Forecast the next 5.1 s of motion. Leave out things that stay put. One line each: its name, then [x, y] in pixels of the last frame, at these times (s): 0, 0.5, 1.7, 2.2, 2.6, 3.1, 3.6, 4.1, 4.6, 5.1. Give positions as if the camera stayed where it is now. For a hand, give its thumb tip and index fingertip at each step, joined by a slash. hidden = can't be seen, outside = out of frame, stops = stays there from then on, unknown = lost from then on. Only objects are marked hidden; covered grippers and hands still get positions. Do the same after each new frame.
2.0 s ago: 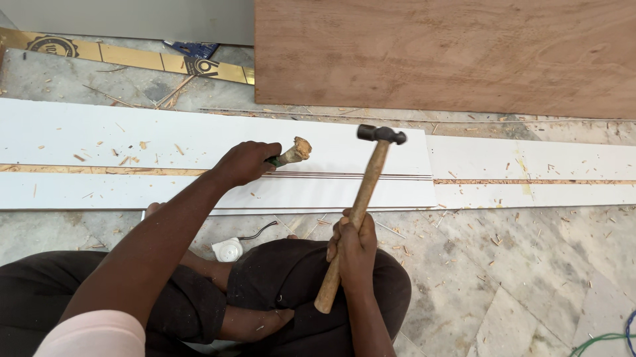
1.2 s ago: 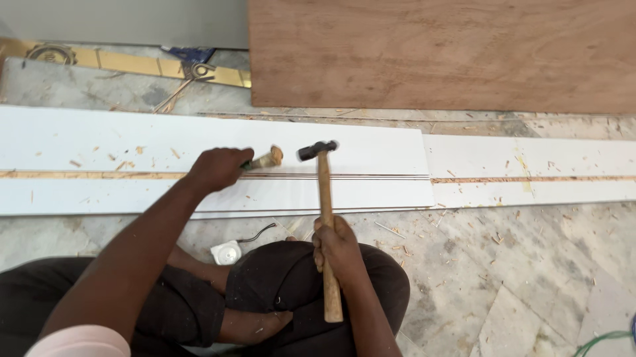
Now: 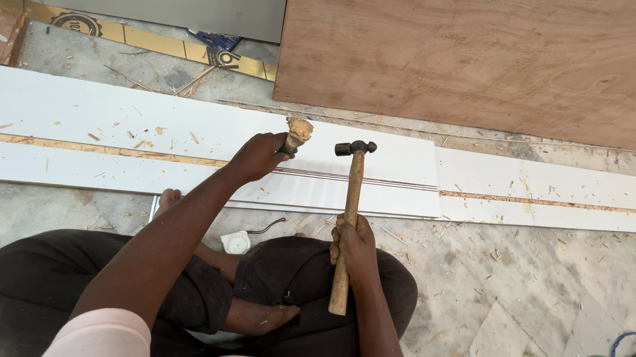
ball-peen hammer with wooden handle: [352, 206] [351, 205] [371, 172] [375, 190] [351, 195] [385, 184] [379, 185] [348, 202] [358, 207] [366, 197]
right hand: [340, 221]/[337, 222] [339, 221]/[336, 223] [359, 205]/[358, 201] [361, 220]/[359, 219] [341, 219]/[341, 225] [368, 214]/[365, 216] [357, 213]/[356, 214] [337, 225]/[337, 230] [345, 227]/[343, 226] [348, 224]/[344, 223]

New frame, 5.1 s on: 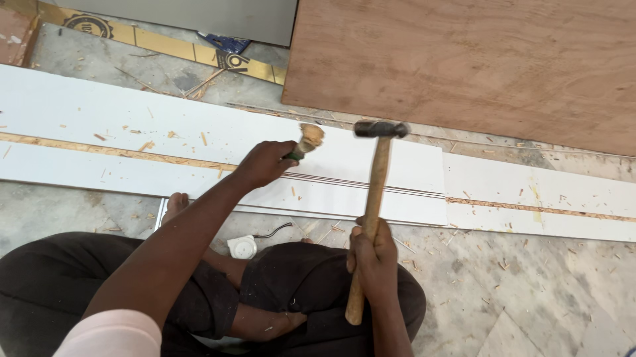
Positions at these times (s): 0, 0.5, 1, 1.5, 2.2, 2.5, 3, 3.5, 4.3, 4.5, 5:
ball-peen hammer with wooden handle: [375, 200] [385, 202] [387, 211] [383, 212] [385, 216] [370, 223] [358, 221] [364, 217] [390, 215] [359, 220] [357, 221]
chisel with worn wooden handle and green band: [295, 154] [301, 159] [302, 167] [289, 166] [305, 171] [302, 170] [303, 170] [283, 163] [299, 166] [300, 166] [290, 172]
left hand: [296, 162]/[296, 154] [295, 168]/[299, 161] [298, 172]/[302, 169] [290, 174]/[293, 164] [299, 176]/[303, 171] [296, 174]/[300, 170] [295, 175]/[299, 173] [277, 168]/[282, 164] [296, 172]/[301, 167] [296, 172]/[300, 168] [283, 173]/[288, 169]
right hand: [357, 228]/[353, 226] [362, 232]/[363, 229] [370, 231]/[368, 231] [365, 230]/[363, 232] [366, 233]/[363, 235] [357, 235]/[353, 236] [346, 241]/[344, 240] [354, 234]/[348, 231] [372, 232]/[368, 228] [348, 236]/[346, 236] [349, 238]/[343, 237]

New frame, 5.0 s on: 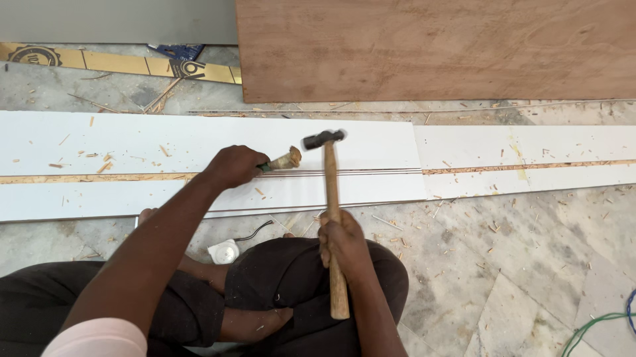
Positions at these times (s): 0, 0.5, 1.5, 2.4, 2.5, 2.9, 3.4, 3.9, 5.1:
ball-peen hammer with wooden handle: [333, 203] [344, 197] [327, 206] [336, 200] [348, 197] [346, 199] [322, 206] [338, 205] [322, 174]
chisel with worn wooden handle and green band: [266, 166] [269, 159] [268, 159] [266, 159] [266, 160] [267, 160] [263, 169] [192, 138] [243, 208]
left hand: [258, 168]/[263, 163] [269, 167]/[272, 159] [265, 165]/[270, 158] [261, 167]/[265, 160] [261, 167]/[265, 161] [265, 168]/[268, 161] [259, 173]/[260, 172] [196, 148]/[190, 139] [246, 218]/[265, 213]
right hand: [326, 221]/[322, 221] [332, 214]/[329, 215] [318, 224]/[315, 224] [324, 213]/[322, 216] [333, 213]/[331, 214] [332, 217]/[330, 216] [315, 227]/[314, 229] [325, 219]/[323, 217] [325, 190]/[332, 185]

